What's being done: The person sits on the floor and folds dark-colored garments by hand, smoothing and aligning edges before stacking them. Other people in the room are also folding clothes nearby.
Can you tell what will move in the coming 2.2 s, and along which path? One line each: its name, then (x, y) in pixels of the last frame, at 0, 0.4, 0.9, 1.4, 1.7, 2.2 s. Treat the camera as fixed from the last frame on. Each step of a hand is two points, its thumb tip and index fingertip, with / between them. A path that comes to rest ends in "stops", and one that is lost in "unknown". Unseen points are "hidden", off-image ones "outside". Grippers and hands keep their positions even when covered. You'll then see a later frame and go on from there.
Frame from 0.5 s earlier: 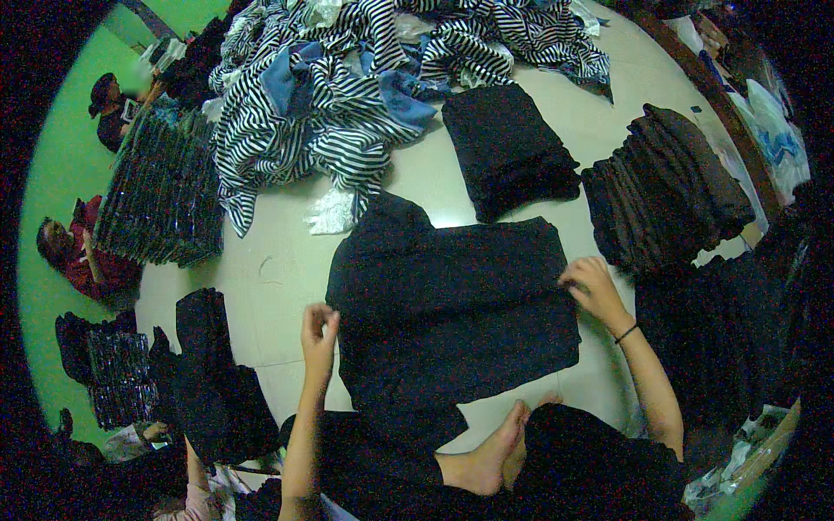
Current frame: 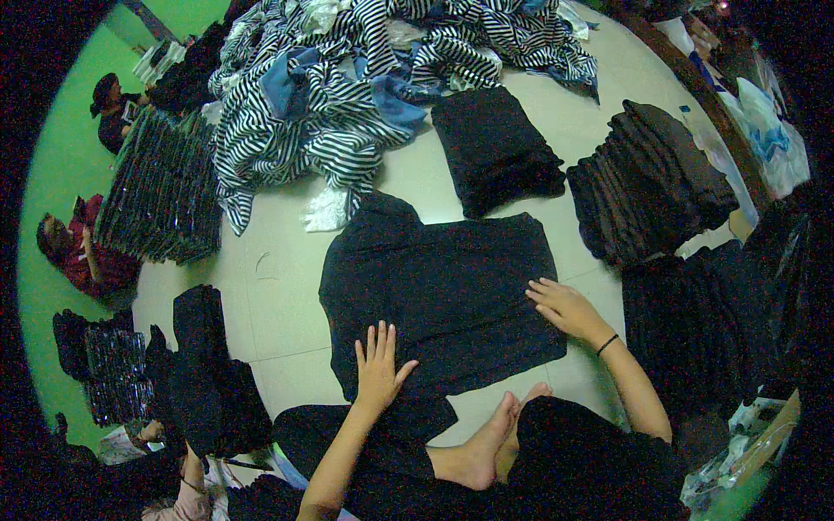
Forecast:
left hand: (409, 356)/(388, 323) (550, 348)/(544, 330) (490, 374)/(477, 367) (365, 388)/(356, 390) (367, 384)/(364, 384) (376, 369)/(361, 360)
right hand: (542, 305)/(531, 289) (546, 295)/(550, 281) (470, 277)/(478, 267) (369, 378)/(354, 338) (382, 403)/(360, 356) (379, 368)/(373, 336)

